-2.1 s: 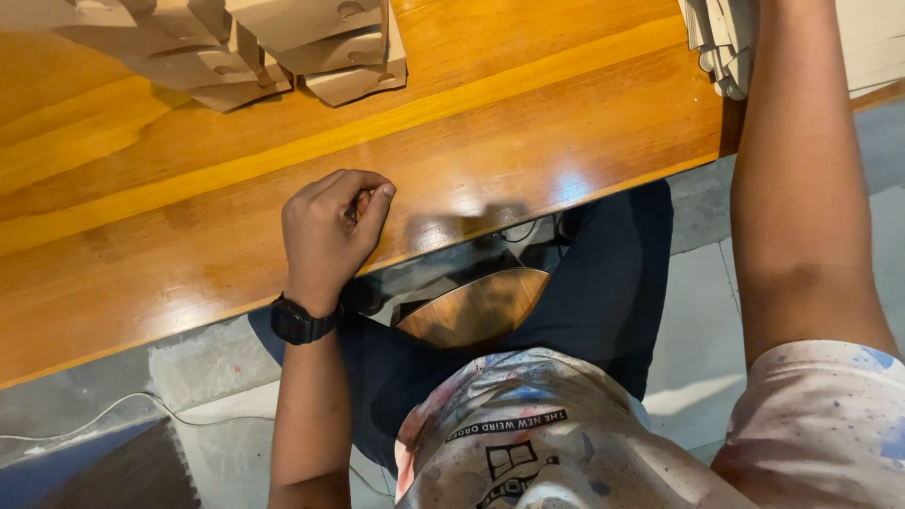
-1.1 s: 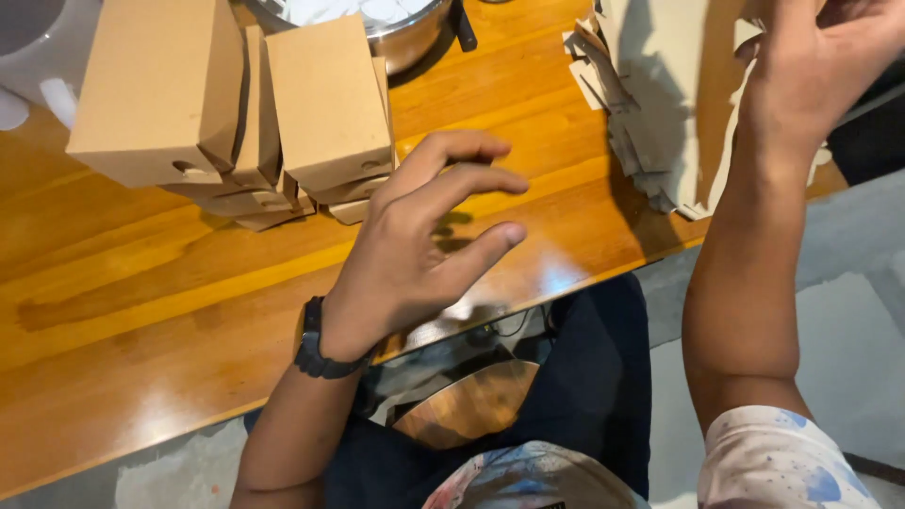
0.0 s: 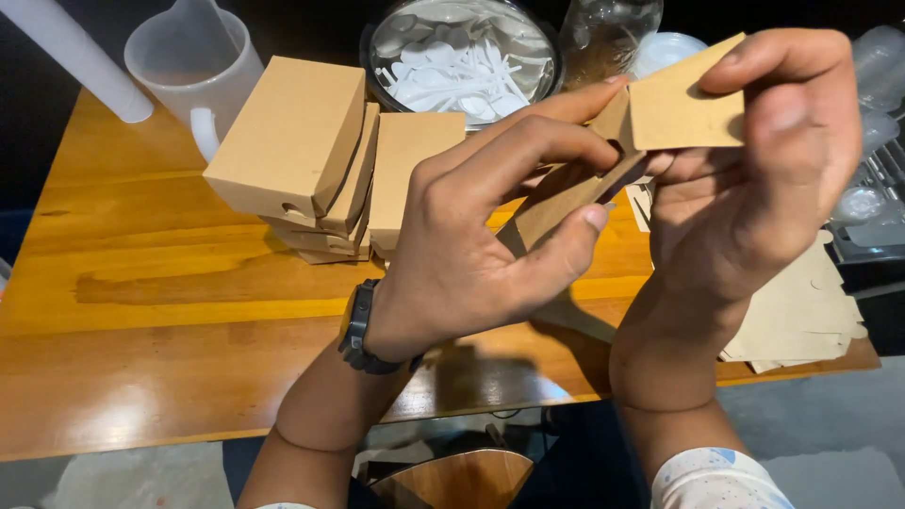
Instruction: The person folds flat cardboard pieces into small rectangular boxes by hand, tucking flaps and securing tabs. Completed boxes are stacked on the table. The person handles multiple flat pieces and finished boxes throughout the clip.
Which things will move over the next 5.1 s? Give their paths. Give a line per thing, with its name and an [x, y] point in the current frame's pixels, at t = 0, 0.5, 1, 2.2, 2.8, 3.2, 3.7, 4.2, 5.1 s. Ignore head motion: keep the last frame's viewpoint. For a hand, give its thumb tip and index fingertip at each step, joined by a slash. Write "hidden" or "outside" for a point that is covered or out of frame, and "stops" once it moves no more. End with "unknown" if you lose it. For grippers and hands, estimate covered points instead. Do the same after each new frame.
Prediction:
brown cardboard box blank: [629, 141] [661, 123] [634, 142] [630, 136] [617, 139] [606, 133] [596, 155] [594, 156] [608, 141]
left hand: [590, 211]/[607, 161] [578, 197]/[604, 160] [586, 164]/[587, 107] [550, 112]/[545, 116] [551, 116]/[543, 114] [568, 127]/[562, 133] [578, 149]/[572, 153] [564, 116]/[563, 109] [555, 100]/[558, 112]
right hand: [781, 99]/[731, 76] [697, 115]/[726, 78] [659, 85]/[761, 14] [592, 106]/[701, 26] [585, 96]/[684, 21] [602, 100]/[696, 32] [619, 118]/[711, 50] [597, 88]/[682, 24] [597, 87]/[672, 4]

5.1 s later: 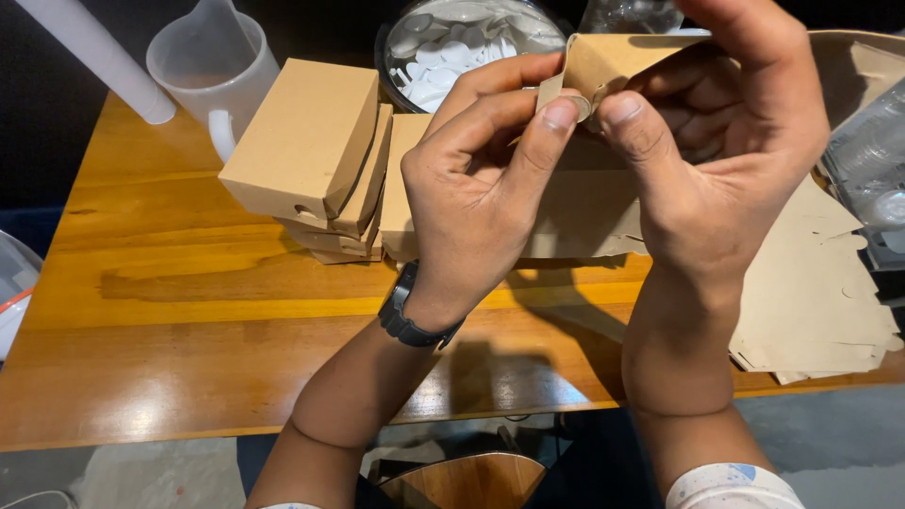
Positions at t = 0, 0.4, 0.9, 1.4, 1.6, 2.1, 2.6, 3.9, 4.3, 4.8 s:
brown cardboard box blank: [615, 156] [611, 140] [633, 160] [609, 152] [588, 139] [584, 109] [695, 105] [700, 135] [701, 128] [701, 139]
left hand: [563, 109]/[567, 120] [538, 97]/[538, 98] [561, 122]/[531, 117] [563, 124]/[540, 76] [551, 119]/[507, 65] [557, 106]/[553, 93] [585, 167]/[627, 119] [619, 215]/[611, 188] [611, 215]/[609, 183] [614, 215]/[611, 197]
right hand: [608, 94]/[689, 7] [713, 105]/[768, 24] [743, 137]/[739, 40] [674, 95]/[741, 26] [659, 86]/[675, 75] [588, 126]/[593, 111] [662, 158]/[689, 130] [687, 183]/[704, 156] [675, 185]/[705, 157] [667, 197]/[694, 178]

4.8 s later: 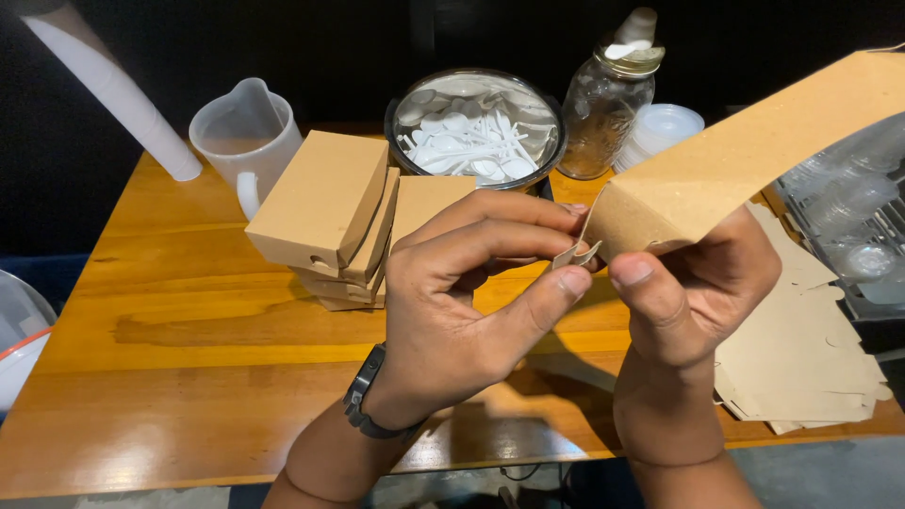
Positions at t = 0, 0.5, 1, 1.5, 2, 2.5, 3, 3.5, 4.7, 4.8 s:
brown cardboard box blank: [651, 209] [650, 209] [650, 205] [651, 205] [648, 206] [594, 210] [618, 195] [608, 194] [596, 200] [596, 200]
left hand: [581, 269]/[579, 255] [587, 270]/[579, 255] [587, 270]/[579, 255] [586, 271]/[577, 256] [584, 269]/[576, 255] [546, 234]/[540, 214] [555, 227]/[566, 214] [551, 226]/[562, 210] [536, 204]/[528, 203] [536, 204]/[526, 205]
right hand: [632, 254]/[655, 238] [632, 252]/[656, 230] [632, 252]/[653, 229] [631, 253]/[651, 231] [630, 254]/[650, 237] [607, 217]/[633, 223] [612, 225]/[612, 217] [587, 229]/[606, 222] [556, 227]/[584, 227] [586, 218]/[588, 226]

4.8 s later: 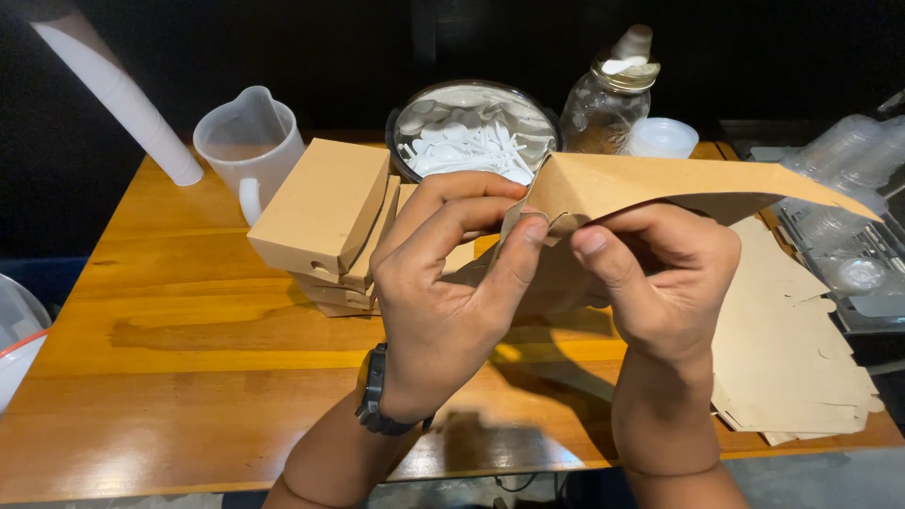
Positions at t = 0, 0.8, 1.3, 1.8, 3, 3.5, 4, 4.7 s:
left hand: [537, 215]/[527, 216] [551, 227]/[546, 217] [555, 239]/[550, 212] [536, 222]/[538, 210] [562, 243]/[552, 225] [575, 252]/[564, 210] [578, 247]/[562, 208] [579, 246]/[561, 180]
right hand: [584, 230]/[586, 237] [578, 242]/[582, 228] [592, 220]/[590, 220] [583, 220]/[584, 216] [593, 231]/[596, 226] [603, 215]/[616, 204] [590, 218]/[607, 212] [584, 220]/[601, 212]

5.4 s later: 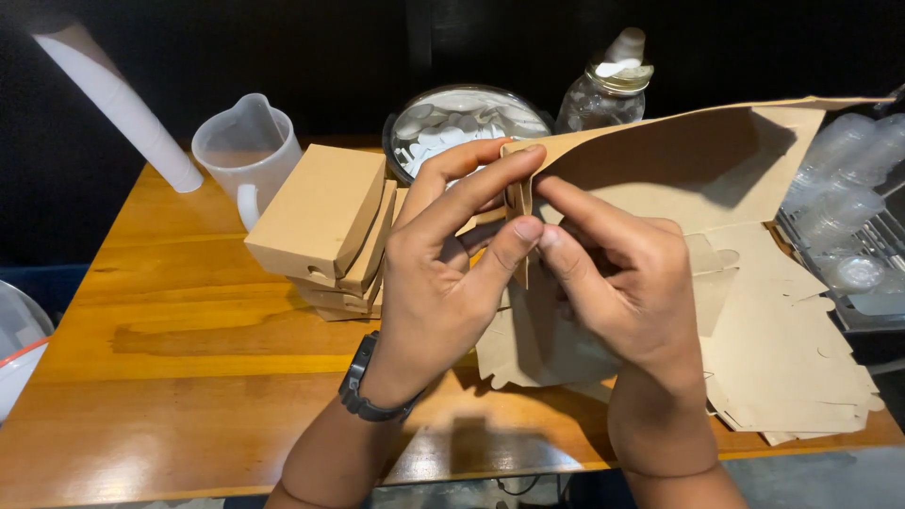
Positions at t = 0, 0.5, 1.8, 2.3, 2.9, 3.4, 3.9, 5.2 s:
brown cardboard box blank: [629, 226] [604, 204] [532, 185] [507, 165] [497, 166] [494, 164] [470, 185] [474, 215]
left hand: [532, 221]/[532, 159] [477, 181]/[460, 145] [515, 208]/[513, 199] [531, 203]/[519, 215] [535, 211]/[527, 209] [512, 218]/[522, 211] [475, 241]/[505, 232] [428, 181]/[421, 158]
right hand: [547, 234]/[545, 185] [762, 124]/[774, 83] [637, 213]/[630, 201] [591, 196]/[585, 192] [559, 202]/[563, 190] [565, 225]/[568, 208] [547, 243]/[551, 223] [535, 299]/[509, 279]

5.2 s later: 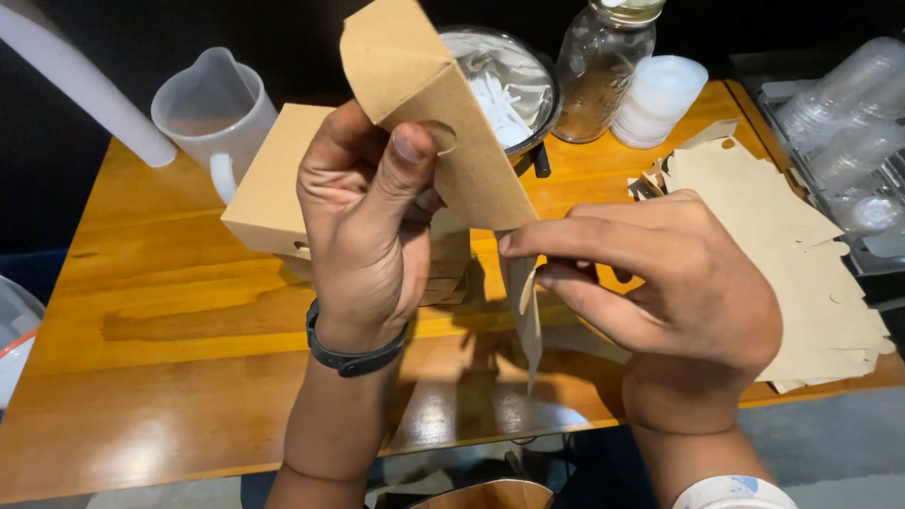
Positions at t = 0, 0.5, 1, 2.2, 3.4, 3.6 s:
brown cardboard box blank: [474, 177] [646, 126] [538, 159] [489, 163] [475, 176] [476, 177]
left hand: [417, 138]/[406, 111] [548, 212]/[573, 190] [569, 200]/[574, 191] [547, 206]/[535, 147] [543, 192]/[528, 157] [549, 194]/[529, 165]
right hand: [546, 268]/[516, 247] [648, 148]/[652, 140] [632, 184]/[604, 186] [596, 135]/[695, 111] [593, 147]/[685, 98] [586, 142]/[698, 106]

